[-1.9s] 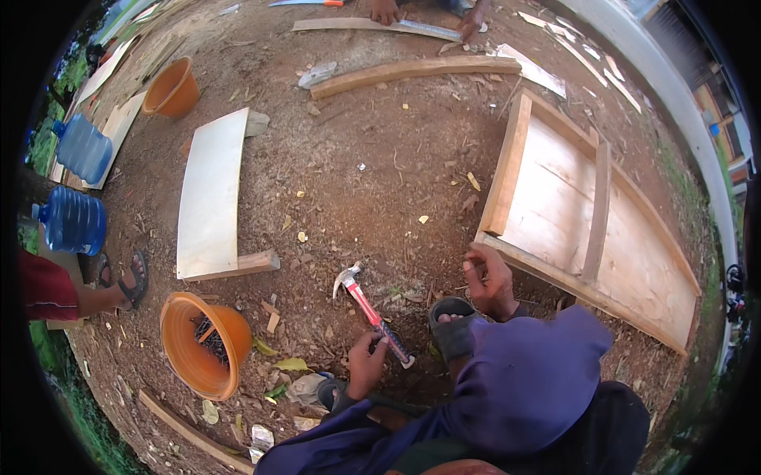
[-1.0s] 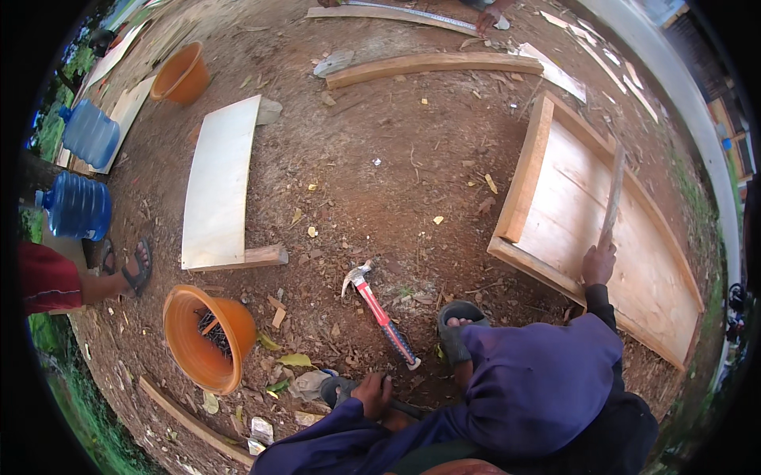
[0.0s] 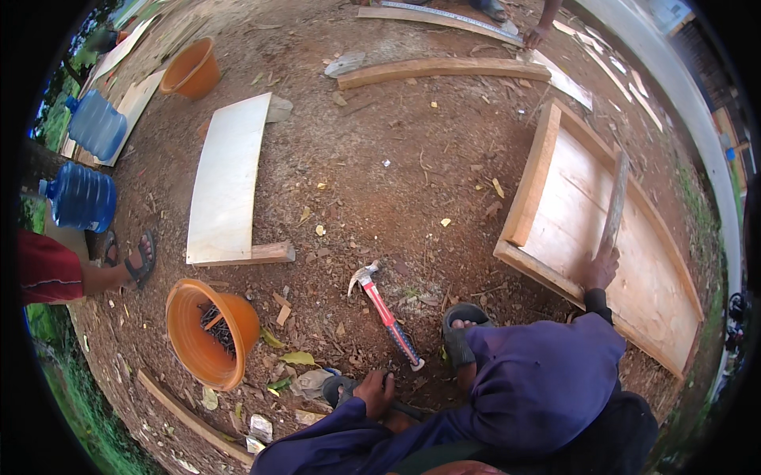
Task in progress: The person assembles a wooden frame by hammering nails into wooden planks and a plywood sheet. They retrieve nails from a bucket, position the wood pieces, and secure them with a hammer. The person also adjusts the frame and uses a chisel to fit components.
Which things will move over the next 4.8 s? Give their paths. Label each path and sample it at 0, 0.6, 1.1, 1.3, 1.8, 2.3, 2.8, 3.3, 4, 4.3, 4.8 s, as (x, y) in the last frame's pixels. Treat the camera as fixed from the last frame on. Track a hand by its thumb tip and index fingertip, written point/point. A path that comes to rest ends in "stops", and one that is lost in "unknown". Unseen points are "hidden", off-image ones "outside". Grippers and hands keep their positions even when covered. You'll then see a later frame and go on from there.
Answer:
short wooden plank: (616, 214) (614, 213) (614, 214) (615, 214) (614, 214) (614, 213) (612, 216) (656, 279) (639, 395) (657, 327) (652, 287)
small bunch of metal nails: hidden hidden hidden hidden hidden hidden hidden (490, 313) (503, 329) (444, 274) (499, 280)
left hand: (392, 377)/(386, 377) (390, 376)/(385, 375) (390, 377)/(385, 374) (391, 377)/(386, 375) (391, 377)/(387, 375) (391, 377)/(386, 375) (384, 375)/(380, 372) (481, 328)/(482, 328) (502, 333)/(495, 341) (441, 278)/(436, 285) (392, 376)/(392, 382)
right hand: (592, 253)/(612, 237) (591, 253)/(612, 236) (591, 252)/(612, 236) (591, 252)/(612, 237) (591, 251)/(612, 236) (591, 252)/(612, 236) (591, 255)/(608, 235) (637, 301)/(648, 287) (633, 402)/(630, 406) (649, 342)/(647, 343) (642, 306)/(642, 306)

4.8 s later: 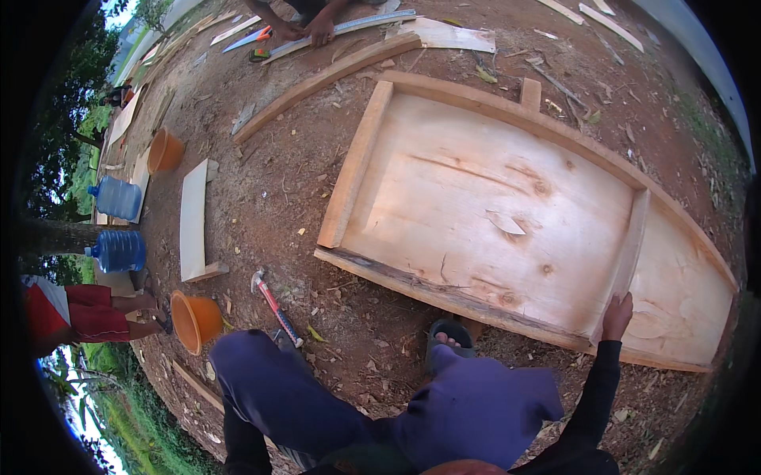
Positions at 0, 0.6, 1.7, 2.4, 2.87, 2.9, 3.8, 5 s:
small bunch of metal nails: (298, 279) (349, 284) (313, 209) (305, 203) stops
left hand: (273, 348)/(276, 353) (345, 291)/(348, 299) (316, 211)/(315, 215) (308, 208)/(307, 211) (308, 207)/(306, 208) (308, 206)/(306, 207) (310, 200)/(307, 198) (309, 204)/(307, 204)

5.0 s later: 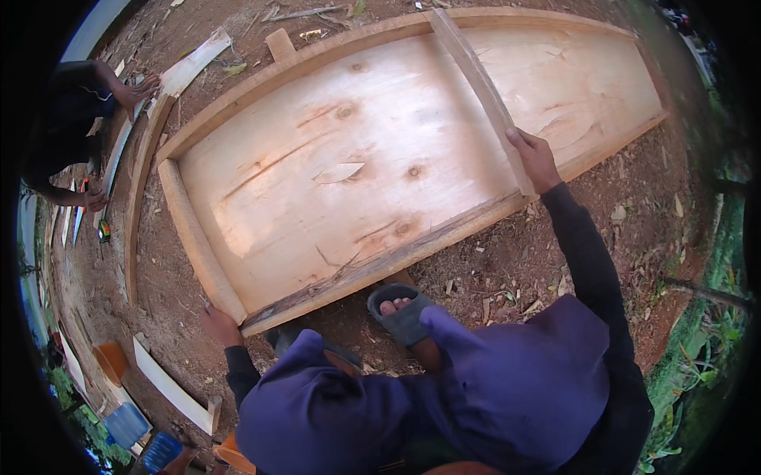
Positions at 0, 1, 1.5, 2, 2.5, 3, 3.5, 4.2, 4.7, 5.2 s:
short wooden plank: (487, 97) (497, 110) (497, 115) (494, 111) (495, 111) (487, 99) stops
right hand: (508, 134)/(504, 134) (511, 130)/(505, 129) (507, 129)/(501, 132) (502, 129)/(500, 130) (505, 128)/(500, 132) (504, 126)/(500, 131) (508, 126)/(504, 132) (503, 129)/(504, 134) (501, 145)/(509, 131) (504, 154)/(520, 136)

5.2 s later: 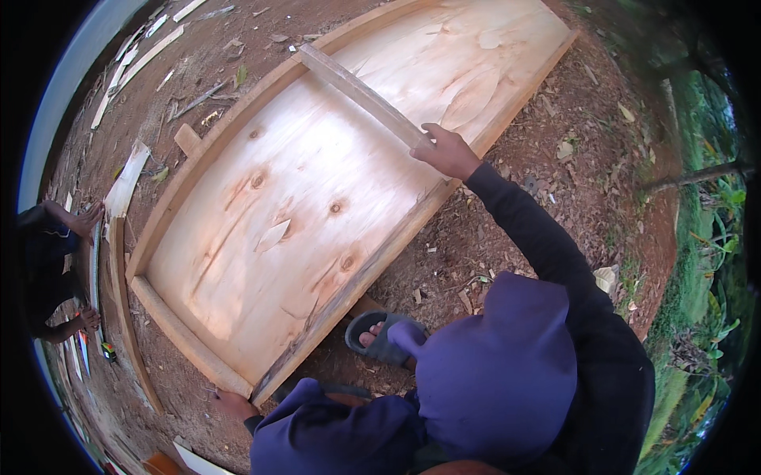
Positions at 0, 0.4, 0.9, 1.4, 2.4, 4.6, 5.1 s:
small bunch of metal nails: (213, 399) (213, 404) (240, 392) (308, 367) hidden hidden hidden
left hand: (213, 388)/(215, 389) (210, 398)/(208, 400) (241, 383)/(241, 381) (316, 367)/(313, 363) (420, 449)/(413, 442) (377, 432)/(355, 415) (364, 444)/(352, 435)
right hand: (412, 151)/(423, 125) (403, 154)/(411, 119) (347, 215)/(343, 209) (348, 242)/(340, 228) (358, 245)/(338, 228) (366, 240)/(344, 221) (366, 241)/(344, 218)

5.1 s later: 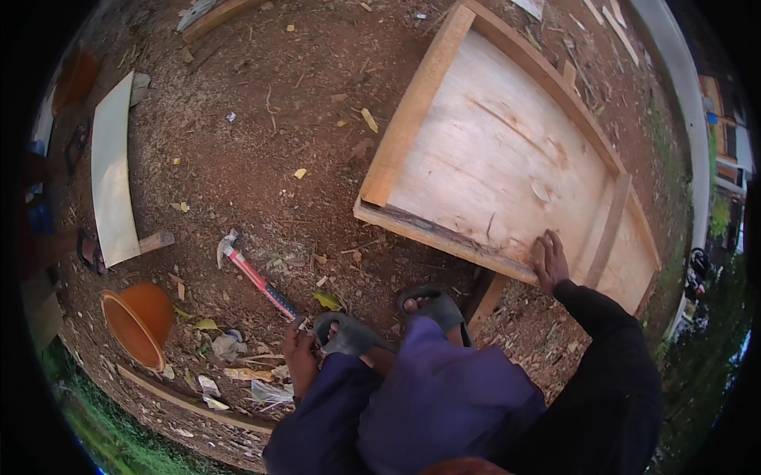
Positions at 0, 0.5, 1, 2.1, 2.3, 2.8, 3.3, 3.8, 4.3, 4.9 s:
short wooden plank: (610, 233) (610, 233) (599, 253) (614, 392) (632, 352) (638, 311) (642, 298) (641, 294) stops
small bunch of metal nails: hidden hidden hidden hidden (657, 346) (674, 354) (658, 349) (665, 339) stops
left hand: (315, 341)/(309, 321) outside outside (633, 339)/(632, 329) (657, 350)/(655, 341) (674, 357)/(672, 356) (659, 350)/(658, 349) (666, 341)/(664, 341) stops
right hand: (535, 262)/(542, 238) (583, 268)/(606, 261) (575, 300)/(577, 297) (600, 410)/(595, 409) (616, 373)/(616, 371) (626, 331)/(629, 328) (634, 313)/(635, 310) (633, 309)/(635, 305) (633, 304)/(631, 302) (635, 301)/(633, 301)

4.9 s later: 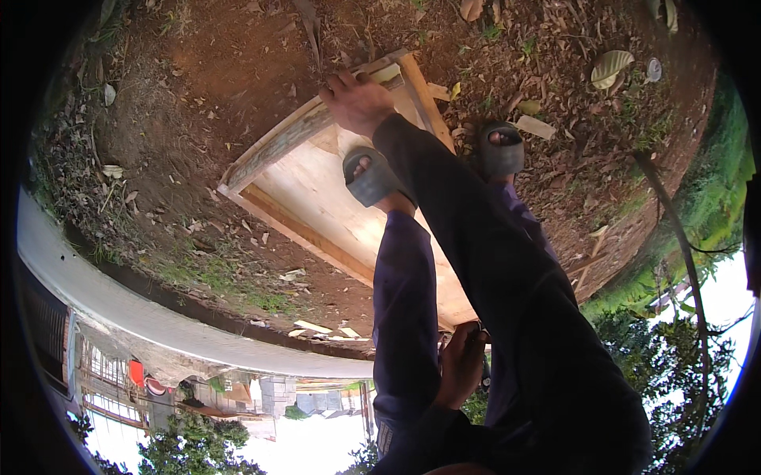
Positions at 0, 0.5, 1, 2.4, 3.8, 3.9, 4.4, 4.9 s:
short wooden plank: (303, 127) (302, 127) (307, 124) (300, 127) (303, 122) (305, 121) (305, 106) (447, 122)
small bunch of metal nails: (478, 332) (495, 312) (504, 303) (488, 309) (504, 298) (505, 301) (496, 285) (530, 308)
left hand: (482, 336)/(481, 330) (498, 319)/(494, 310) (506, 307)/(503, 298) (491, 311)/(489, 304) (505, 307)/(503, 299) (506, 309)/(505, 300) (499, 295)/(497, 287) (540, 315)/(529, 306)
right hand: (333, 104)/(333, 95) (342, 101)/(339, 92) (350, 101)/(344, 87) (315, 113)/(314, 65) (348, 92)/(342, 83) (348, 95)/(340, 83) (349, 93)/(341, 71) (477, 138)/(496, 105)

